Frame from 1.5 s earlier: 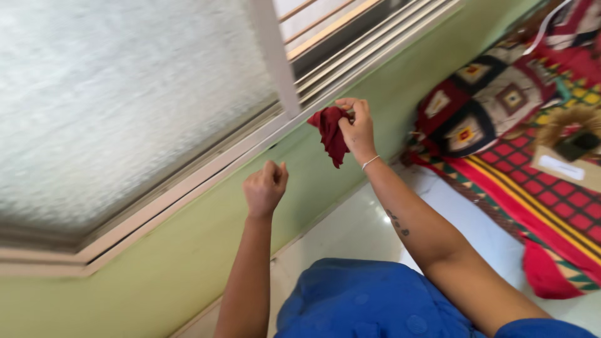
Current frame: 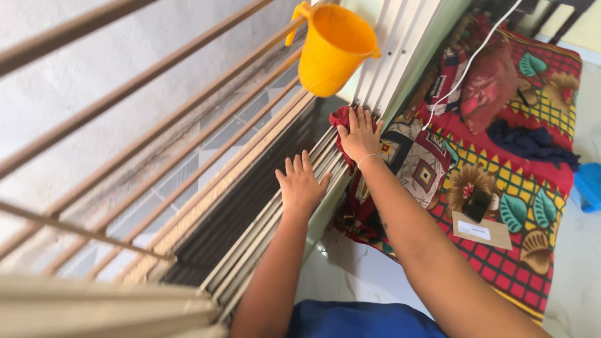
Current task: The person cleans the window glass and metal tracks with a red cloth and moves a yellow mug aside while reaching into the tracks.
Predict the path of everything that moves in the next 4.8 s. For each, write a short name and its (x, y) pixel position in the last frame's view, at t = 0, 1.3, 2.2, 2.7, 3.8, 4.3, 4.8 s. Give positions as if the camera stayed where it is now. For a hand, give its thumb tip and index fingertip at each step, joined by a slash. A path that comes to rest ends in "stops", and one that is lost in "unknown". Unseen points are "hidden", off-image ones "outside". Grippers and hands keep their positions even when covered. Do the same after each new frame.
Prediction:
red cloth: (345, 127) (340, 141) (315, 168) (347, 123) (328, 140) (364, 100) (300, 160)
left hand: (329, 176)/(301, 151) (314, 210)/(285, 184) (307, 212)/(293, 176) (325, 205)/(306, 168) (289, 196)/(262, 186) (282, 207)/(259, 203) (281, 214)/(256, 211)
right hand: (339, 126)/(351, 108) (336, 151)/(335, 131) (315, 187)/(312, 168) (337, 137)/(343, 119) (313, 154)/(309, 149) (343, 105)/(350, 92) (272, 180)/(271, 163)

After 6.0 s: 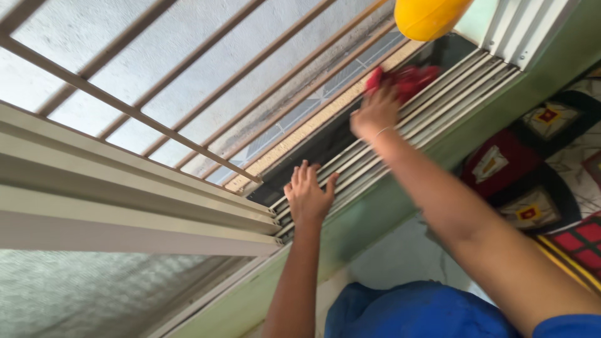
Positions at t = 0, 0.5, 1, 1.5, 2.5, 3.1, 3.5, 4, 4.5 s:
red cloth: (402, 84) (336, 143) (361, 131) (421, 76) (323, 144) (331, 135) (347, 125) (331, 136) (384, 108)
left hand: (336, 173)/(313, 162) (347, 176)/(326, 153) (365, 136)/(364, 127) (415, 89)/(431, 76) (327, 162)/(320, 163) (370, 133)/(351, 127) (390, 128)/(370, 118) (358, 175)/(312, 159) (368, 177)/(319, 155)
right hand: (355, 111)/(372, 86) (378, 130)/(368, 121) (439, 96)/(463, 76) (434, 104)/(459, 85) (451, 85)/(466, 73) (449, 79)/(462, 67) (460, 71)/(474, 59) (335, 149)/(338, 143) (401, 99)/(412, 98)

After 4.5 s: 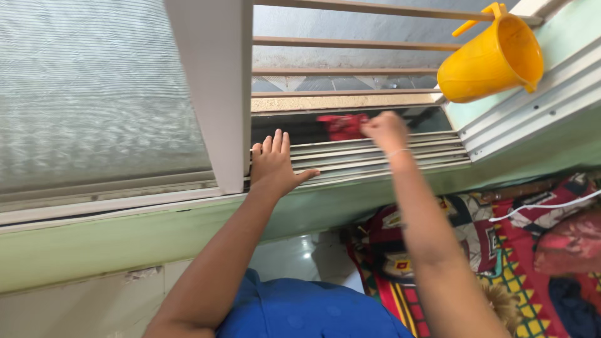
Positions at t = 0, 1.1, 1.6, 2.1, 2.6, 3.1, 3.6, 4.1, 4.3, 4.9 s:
red cloth: (347, 127) (341, 107) (376, 121) (309, 146) (312, 146) (397, 141) (420, 143) (360, 150) (306, 152) (415, 147)
left hand: (320, 175)/(283, 132) (312, 178)/(281, 143) (312, 173)/(282, 143) (288, 149)/(278, 131) (291, 168)/(286, 141) (372, 159)/(371, 136) (403, 169)/(404, 146) (322, 202)/(325, 168) (285, 199)/(278, 165) (276, 149)/(270, 141)
right hand: (364, 129)/(372, 133) (350, 110)/(345, 103) (385, 122)/(377, 107) (279, 169)/(284, 145) (289, 174)/(292, 154) (376, 165)/(381, 145) (403, 164)/(407, 145) (351, 165)/(339, 158) (296, 168)/(283, 162) (416, 164)/(415, 156)

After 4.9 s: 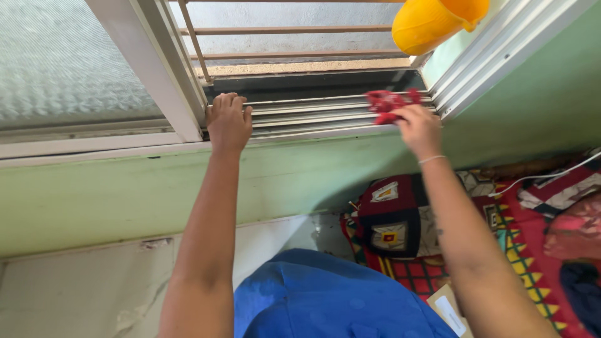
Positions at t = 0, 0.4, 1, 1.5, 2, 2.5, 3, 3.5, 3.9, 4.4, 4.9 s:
red cloth: (392, 104) (394, 112) (286, 122) (360, 108) (327, 96) (247, 102) (384, 100) (402, 120) (378, 119) (330, 120) (419, 115)
left hand: (250, 109)/(244, 102) (256, 112)/(249, 104) (250, 113)/(247, 100) (256, 114)/(246, 113) (252, 113)/(235, 89) (239, 105)/(222, 84) (244, 99)/(228, 80) (245, 98)/(231, 81) (248, 98)/(234, 82) (247, 98)/(243, 93) (253, 108)/(239, 99)
right hand: (394, 122)/(391, 113) (395, 124)/(390, 119) (265, 136)/(261, 128) (384, 88)/(397, 73) (302, 97)/(304, 98) (244, 112)/(236, 114) (389, 92)/(385, 90) (411, 87)/(412, 80) (341, 112)/(351, 96) (296, 131)/(299, 116) (411, 114)/(419, 101)

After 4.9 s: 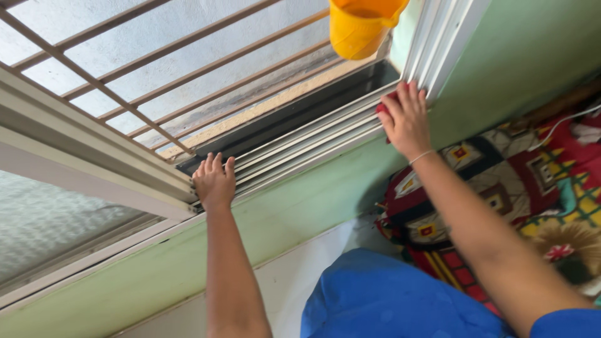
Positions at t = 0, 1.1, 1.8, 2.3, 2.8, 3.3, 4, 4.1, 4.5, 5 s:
red cloth: (391, 111) hidden (402, 40) (385, 44) (372, 32) (356, 21) (379, 13) outside (376, 23) (301, 136)
left hand: (230, 159)/(218, 153) (311, 97)/(294, 73) (372, 83)/(352, 25) (378, 76)/(334, 23) (379, 69)/(333, 24) (377, 67)/(329, 24) (375, 66)/(323, 27) (374, 68)/(325, 27) (330, 106)/(314, 81) (280, 158)/(265, 144)
right hand: (381, 113)/(385, 97) (367, 29)/(367, 22) (373, 31)/(368, 44) (357, 41)/(343, 43) (356, 29)/(348, 22) (341, 8)/(345, 8) outside outside (366, 4)/outside (311, 97)/(307, 101)

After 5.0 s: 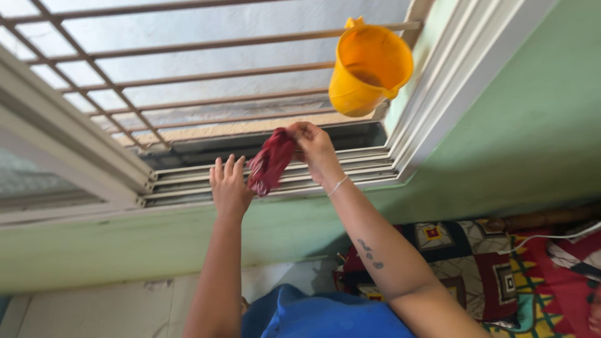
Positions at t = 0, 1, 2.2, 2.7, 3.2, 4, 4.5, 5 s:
red cloth: (270, 161) (302, 151) (325, 125) (282, 119) (198, 150) (274, 132) (261, 163) (311, 152)
left hand: (251, 175)/(241, 157) (200, 163)/(194, 157) (191, 164)/(193, 159) (188, 164)/(188, 153) (184, 168)/(176, 139) (189, 157)/(181, 143) (194, 164)/(185, 145) (339, 177)/(331, 149)
right hand: (291, 127)/(288, 130) (289, 149)/(296, 141) (342, 135)/(340, 127) (271, 140)/(275, 136) (219, 157)/(211, 156) (268, 144)/(256, 143) (276, 170)/(273, 165) (354, 143)/(354, 137)

